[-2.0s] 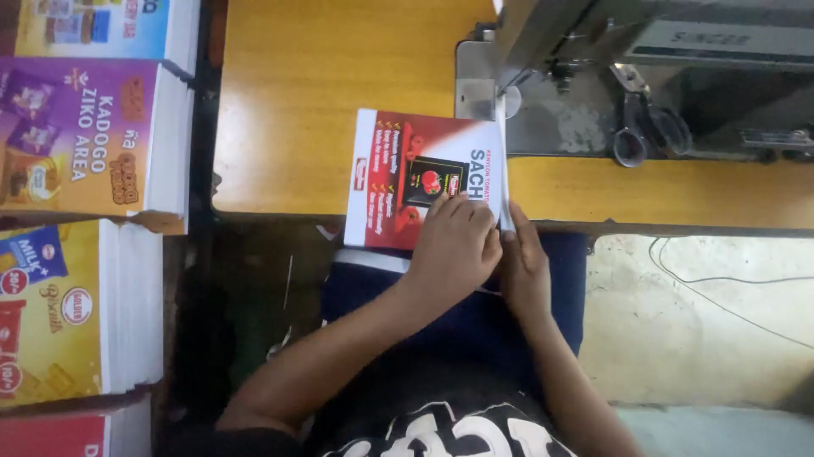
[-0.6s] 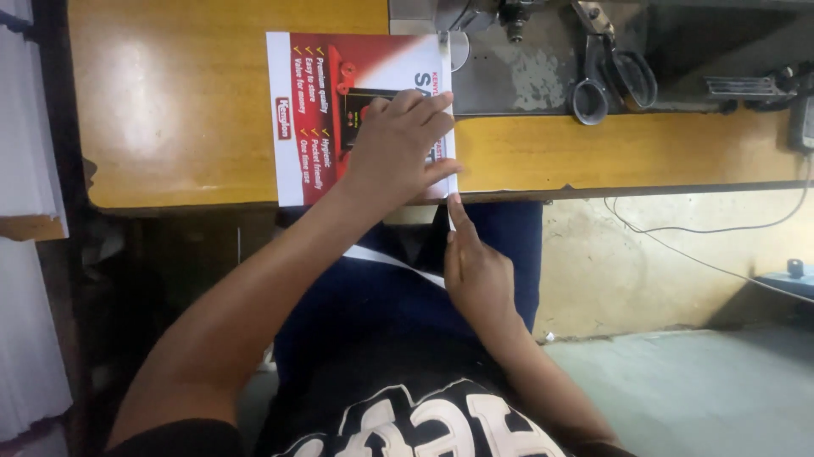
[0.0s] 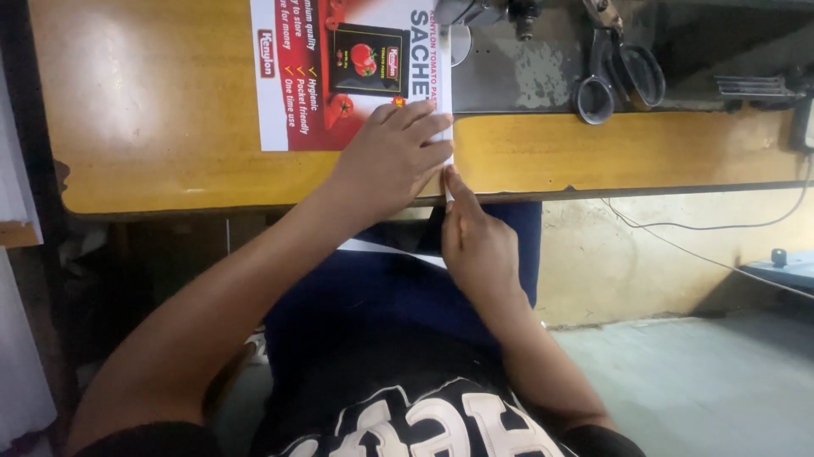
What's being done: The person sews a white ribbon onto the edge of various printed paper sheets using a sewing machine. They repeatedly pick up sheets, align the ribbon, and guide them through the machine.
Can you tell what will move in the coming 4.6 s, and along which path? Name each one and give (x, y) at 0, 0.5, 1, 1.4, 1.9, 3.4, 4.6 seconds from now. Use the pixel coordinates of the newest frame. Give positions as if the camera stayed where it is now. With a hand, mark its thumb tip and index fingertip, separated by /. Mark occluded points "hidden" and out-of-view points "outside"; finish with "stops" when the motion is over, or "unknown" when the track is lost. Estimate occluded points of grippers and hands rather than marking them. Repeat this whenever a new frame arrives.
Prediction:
red tomato paste flyer: (350, 63) (348, 31) (344, 1) outside outside outside outside
white ribbon: (449, 178) (448, 152) (448, 132) (447, 107) (446, 106) (449, 182) (504, 201)
left hand: (448, 168)/(447, 151) (444, 144)/(449, 136) (436, 118)/(442, 110) (431, 85)/(436, 83) (433, 87)/(444, 70) (466, 174)/(451, 138) (258, 373)/(257, 368)
right hand: (451, 211)/(447, 170) (451, 180)/(446, 148) (458, 150)/(448, 118) (458, 128)/(448, 92) (454, 126)/(442, 90) (454, 231)/(449, 190) (505, 237)/(504, 235)

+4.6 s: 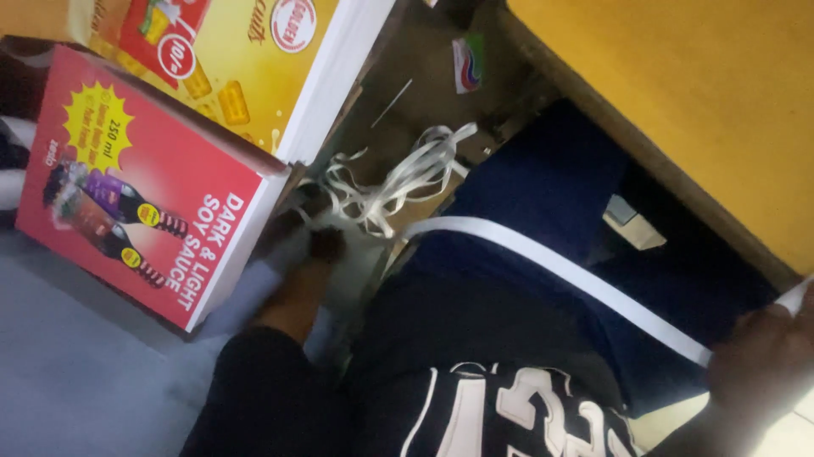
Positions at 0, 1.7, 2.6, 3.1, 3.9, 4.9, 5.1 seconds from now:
white ribbon: (791, 301) outside (813, 308) outside outside outside outside
right hand: (748, 327)/(753, 326) (796, 314)/outside (793, 325)/outside (795, 330)/outside (766, 321)/outside outside outside

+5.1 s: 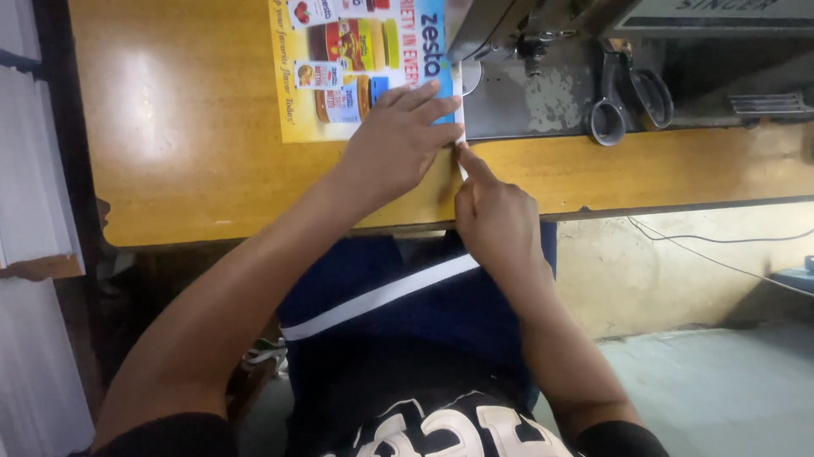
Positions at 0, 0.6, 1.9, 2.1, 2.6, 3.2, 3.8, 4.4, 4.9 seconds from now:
yellow and blue Zesta flyer: (362, 53) (359, 16) (350, 57) stops
purple and orange Kadogo flyer: outside outside outside outside outside (339, 165) (379, 172) stops
white ribbon: (462, 163) (460, 120) (472, 227) (470, 216) (463, 221) (466, 241) (475, 256) (471, 237) (468, 231)
left hand: (437, 143)/(458, 133) (437, 99)/(451, 90) (468, 184)/(468, 158) (449, 231)/(446, 200) (5, 214)/outside (395, 226)/(397, 220) (456, 222)/(453, 197) (452, 191)/(461, 155) (473, 194)/(463, 152)
right hand: (470, 185)/(463, 146) (468, 135)/(457, 98) (472, 254)/(475, 222) (469, 258)/(466, 226) (466, 264)/(466, 225) (472, 276)/(476, 231) (487, 269)/(476, 233) (471, 276)/(472, 233) (474, 277)/(470, 238)

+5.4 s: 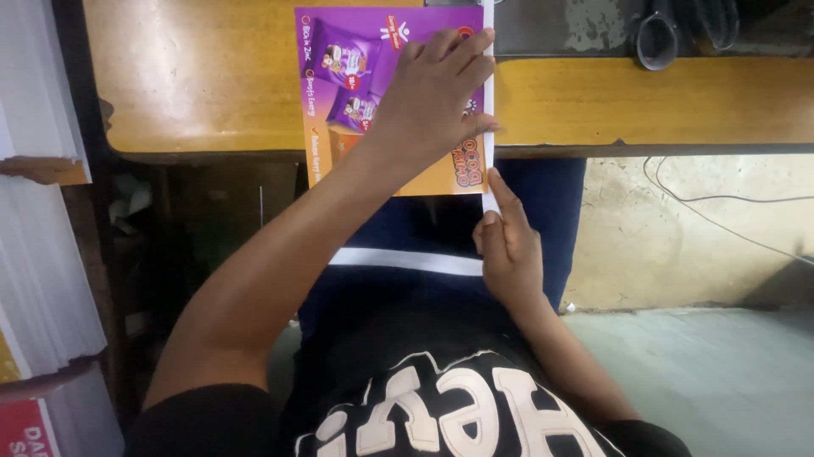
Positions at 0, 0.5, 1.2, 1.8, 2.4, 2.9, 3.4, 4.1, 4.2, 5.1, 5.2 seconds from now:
purple and orange Kadogo flyer: (394, 102) (393, 99) (390, 81) (390, 55) (391, 49) (392, 34) outside outside outside outside outside
white ribbon: (490, 178) (488, 177) (488, 167) (487, 142) (486, 150) (487, 146) (489, 108) (492, 47) (490, 42) (492, 125) (492, 143)
left hand: (496, 126)/(488, 68) (494, 129)/(486, 67) (493, 109)/(486, 48) (491, 86)/(484, 43) (491, 116)/(487, 73) (490, 118)/(486, 73) (468, 90)/(486, 80) (457, 26)/(486, 12) (459, 17)/(485, 3) (488, 82)/(508, 38) (502, 107)/(513, 61)
right hand: (492, 216)/(495, 175) (490, 223)/(490, 180) (489, 214)/(492, 170) (488, 186)/(493, 145) (490, 195)/(491, 149) (494, 186)/(490, 135) (497, 141)/(492, 91) (497, 73)/(493, 31) (496, 68)/(494, 25) (498, 159)/(494, 108) (495, 185)/(494, 130)

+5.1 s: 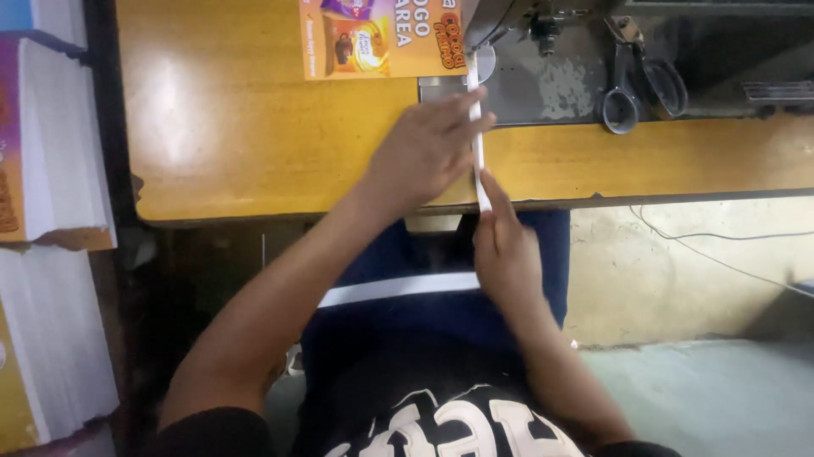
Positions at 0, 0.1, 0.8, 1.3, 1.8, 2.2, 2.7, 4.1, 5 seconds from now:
yellow biscuits flyer: (11, 374) (11, 374) (11, 374) (11, 374) outside outside (347, 160) (396, 180) (390, 171)
white ribbon: (482, 188) (483, 204) (485, 202) (478, 208) (474, 213) (475, 215) (479, 228) (482, 230) (477, 219)
left hand: (477, 152)/(491, 117) (489, 173)/(497, 135) (486, 186)/(483, 137) (220, 244)/(149, 219) (18, 384)/outside outside (422, 184)/(424, 185) (463, 166)/(487, 129) (483, 181)/(475, 138)
right hand: (489, 217)/(483, 173) (487, 240)/(484, 192) (484, 259)/(487, 208) (483, 255)/(480, 218) (481, 257)/(477, 220) (480, 257)/(478, 217) (483, 266)/(483, 217) (485, 260)/(484, 222) (478, 260)/(481, 221)

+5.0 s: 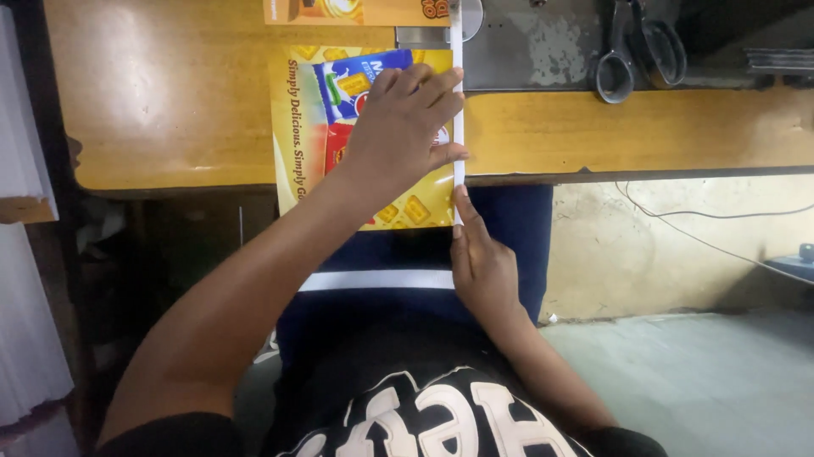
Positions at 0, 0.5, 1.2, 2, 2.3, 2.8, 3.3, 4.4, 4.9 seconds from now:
yellow biscuits flyer: (366, 137) (359, 95) (351, 79) (351, 24) outside outside outside (112, 127) (112, 127)
white ribbon: (458, 190) (457, 176) (455, 182) (456, 161) (457, 141) (456, 100) (456, 69) (465, 175) (462, 181)
left hand: (465, 148)/(457, 100) (462, 110)/(456, 68) (468, 125)/(454, 85) (456, 152)/(458, 131) (444, 132)/(451, 125) (434, 84)/(454, 74) (444, 43)/(453, 35) outside outside
right hand: (458, 233)/(461, 192) (458, 211)/(462, 170) (460, 222)/(462, 178) (459, 199)/(457, 150) (461, 174)/(456, 133) (462, 119)/(460, 82) (462, 89)/(458, 51) (469, 204)/(472, 168) (471, 210)/(470, 169)

